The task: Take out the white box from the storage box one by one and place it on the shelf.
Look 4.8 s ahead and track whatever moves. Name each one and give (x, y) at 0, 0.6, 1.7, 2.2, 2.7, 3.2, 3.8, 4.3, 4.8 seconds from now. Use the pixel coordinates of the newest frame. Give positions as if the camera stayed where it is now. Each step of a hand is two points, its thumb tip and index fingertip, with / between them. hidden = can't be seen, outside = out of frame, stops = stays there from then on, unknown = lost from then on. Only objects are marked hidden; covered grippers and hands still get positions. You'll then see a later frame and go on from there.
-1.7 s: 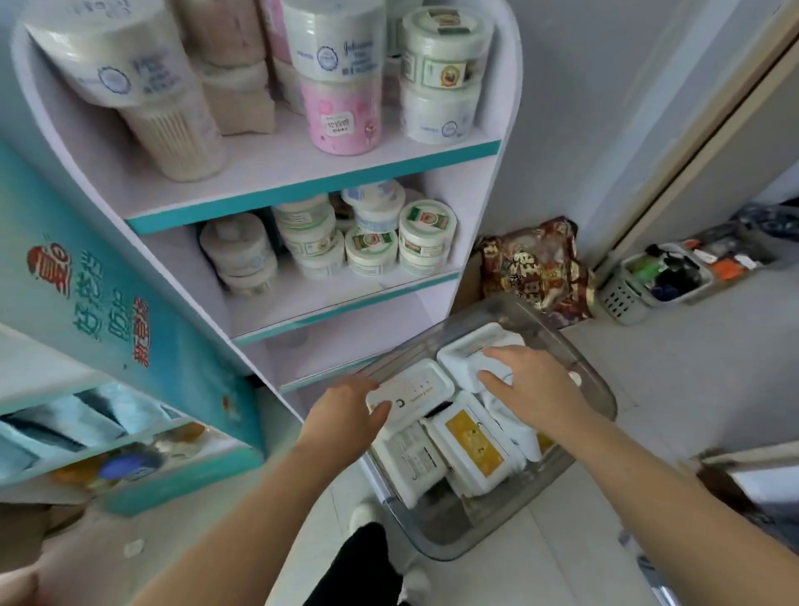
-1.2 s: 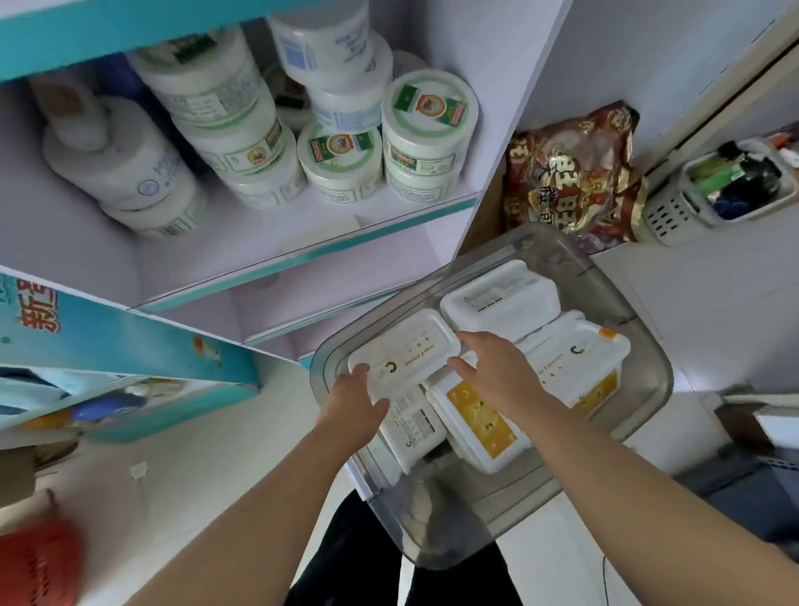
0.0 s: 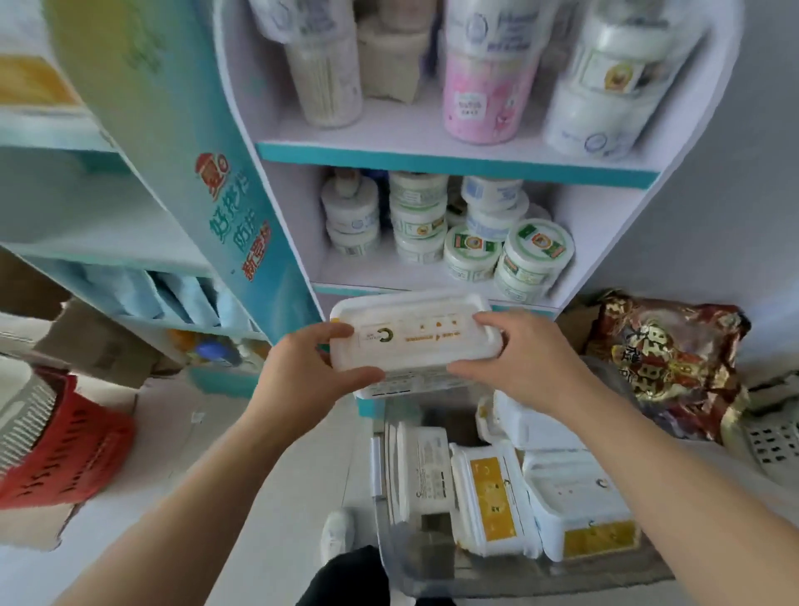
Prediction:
white lidded box with yellow label: (412, 344) outside outside outside outside stops
left hand: (383, 372)/(352, 326) outside outside outside outside (143, 280)/(173, 257) (459, 403)/(451, 391) (517, 390)/(504, 384) (534, 398)/(511, 384)
right hand: (446, 364)/(469, 310) outside outside outside outside (212, 294)/(268, 263) (565, 459)/(589, 451) (603, 399)/(607, 412) (573, 395)/(578, 403)

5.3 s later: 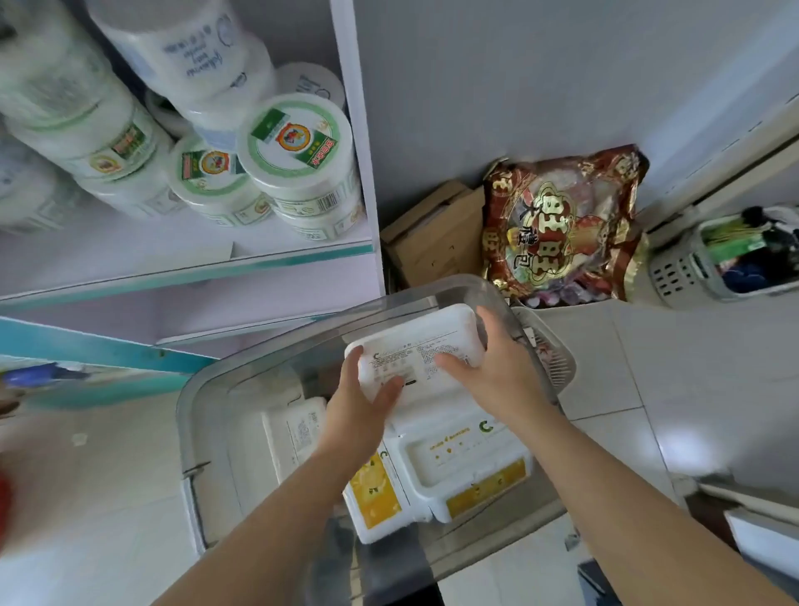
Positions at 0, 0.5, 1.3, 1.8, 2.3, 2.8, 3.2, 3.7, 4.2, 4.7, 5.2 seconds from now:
white lidded box with yellow label: (418, 360) (215, 434) hidden hidden hidden hidden hidden hidden hidden hidden hidden
left hand: (397, 375)/(365, 343) (198, 479)/outside unknown
right hand: (435, 353)/(477, 301) (232, 393)/(305, 320) unknown

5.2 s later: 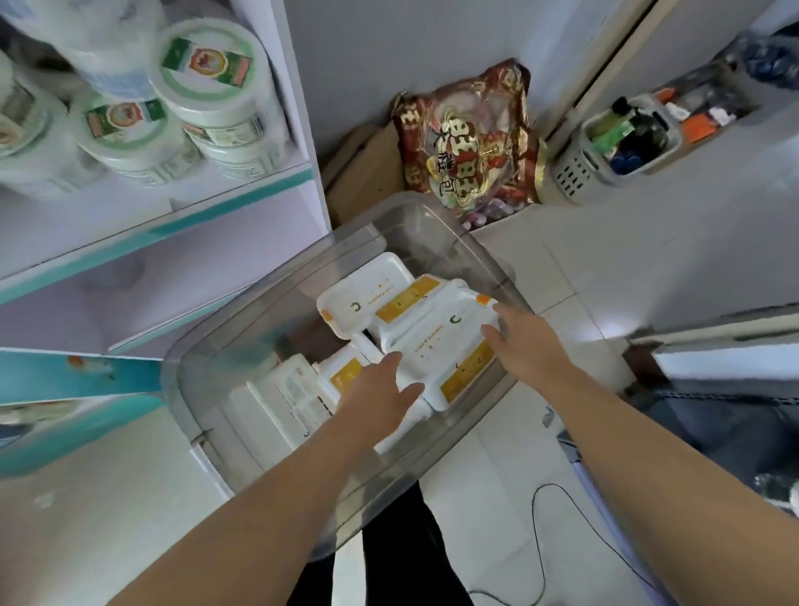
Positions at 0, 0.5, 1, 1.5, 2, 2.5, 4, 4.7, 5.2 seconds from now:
white lidded box with yellow label: (447, 346) (445, 340) (328, 334) hidden hidden hidden hidden hidden hidden
left hand: (421, 379)/(399, 349) (438, 384)/(394, 355) (279, 428)/(191, 378) unknown
right hand: (485, 325)/(493, 309) (478, 323)/(484, 291) (371, 338)/(379, 251) unknown

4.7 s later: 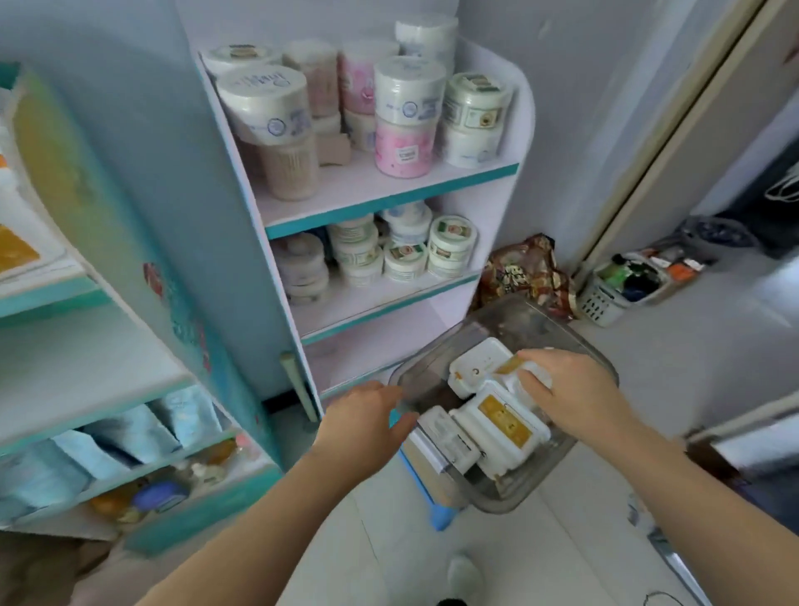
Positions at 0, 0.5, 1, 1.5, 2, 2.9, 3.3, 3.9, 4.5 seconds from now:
white lidded box with yellow label: (516, 374) (516, 374) (516, 374) (528, 378) (522, 371) (454, 229) (127, 143) outside outside
left hand: (417, 407)/(407, 391) (496, 383)/(481, 374) (475, 389)/(462, 389) (521, 383)/(501, 385) (500, 355)/(494, 365) (479, 256)/(440, 216) (37, 169)/outside outside outside
right hand: (519, 370)/(516, 354) (579, 372)/(576, 364) (542, 381)/(542, 380) (548, 378)/(555, 369) (542, 358)/(550, 350) (519, 192)/(524, 184) (176, 27)/(211, 23) outside outside

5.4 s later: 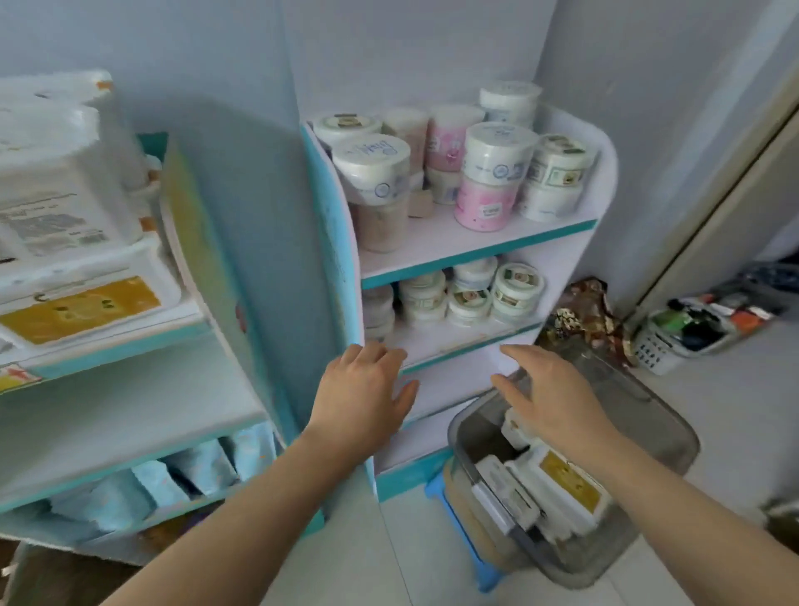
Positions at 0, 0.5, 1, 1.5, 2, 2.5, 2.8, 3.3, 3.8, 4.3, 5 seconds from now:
white lidded box with yellow label: (564, 484) (564, 484) (570, 479) (557, 479) (551, 463) (473, 469) (287, 493) (30, 455) (33, 396) (24, 393) hidden
left hand: (413, 387)/(397, 374) (552, 431)/(539, 423) (560, 454)/(551, 426) (547, 460)/(538, 442) (526, 464)/(517, 443) (447, 493)/(421, 481) (271, 521)/(234, 521) (30, 464)/outside (21, 410)/outside (32, 411)/outside (371, 482)/(367, 465)
right hand: (493, 378)/(500, 346) (613, 463)/(619, 464) (584, 471)/(596, 462) (570, 472)/(586, 466) (573, 478)/(589, 472) (507, 496)/(519, 472) (327, 507)/(345, 479) (77, 443)/(99, 419) (73, 377)/(91, 360) (79, 378)/(89, 343) (403, 483)/(409, 457)

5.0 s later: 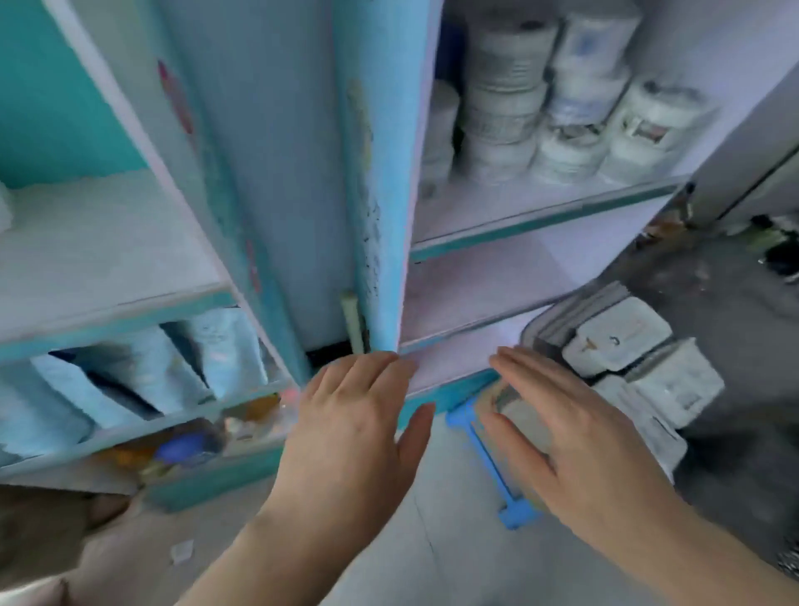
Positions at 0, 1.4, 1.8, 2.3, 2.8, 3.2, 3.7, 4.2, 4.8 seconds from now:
white lidded box with yellow label: (643, 425) (646, 404) (645, 404) (671, 393) (724, 397) (749, 370) (361, 415) outside outside
left hand: (425, 406)/(412, 378) (598, 408)/(589, 387) (603, 403)/(590, 388) (620, 386)/(599, 374) (660, 359)/(628, 358) (631, 321)/(598, 343) (224, 343)/(226, 402) outside outside
right hand: (488, 412)/(488, 368) (645, 456)/(650, 454) (648, 453)/(651, 456) (686, 419)/(698, 430) (739, 382)/(749, 392) (770, 358)/(755, 332) (449, 447)/(405, 314) outside (53, 191)/(112, 138)

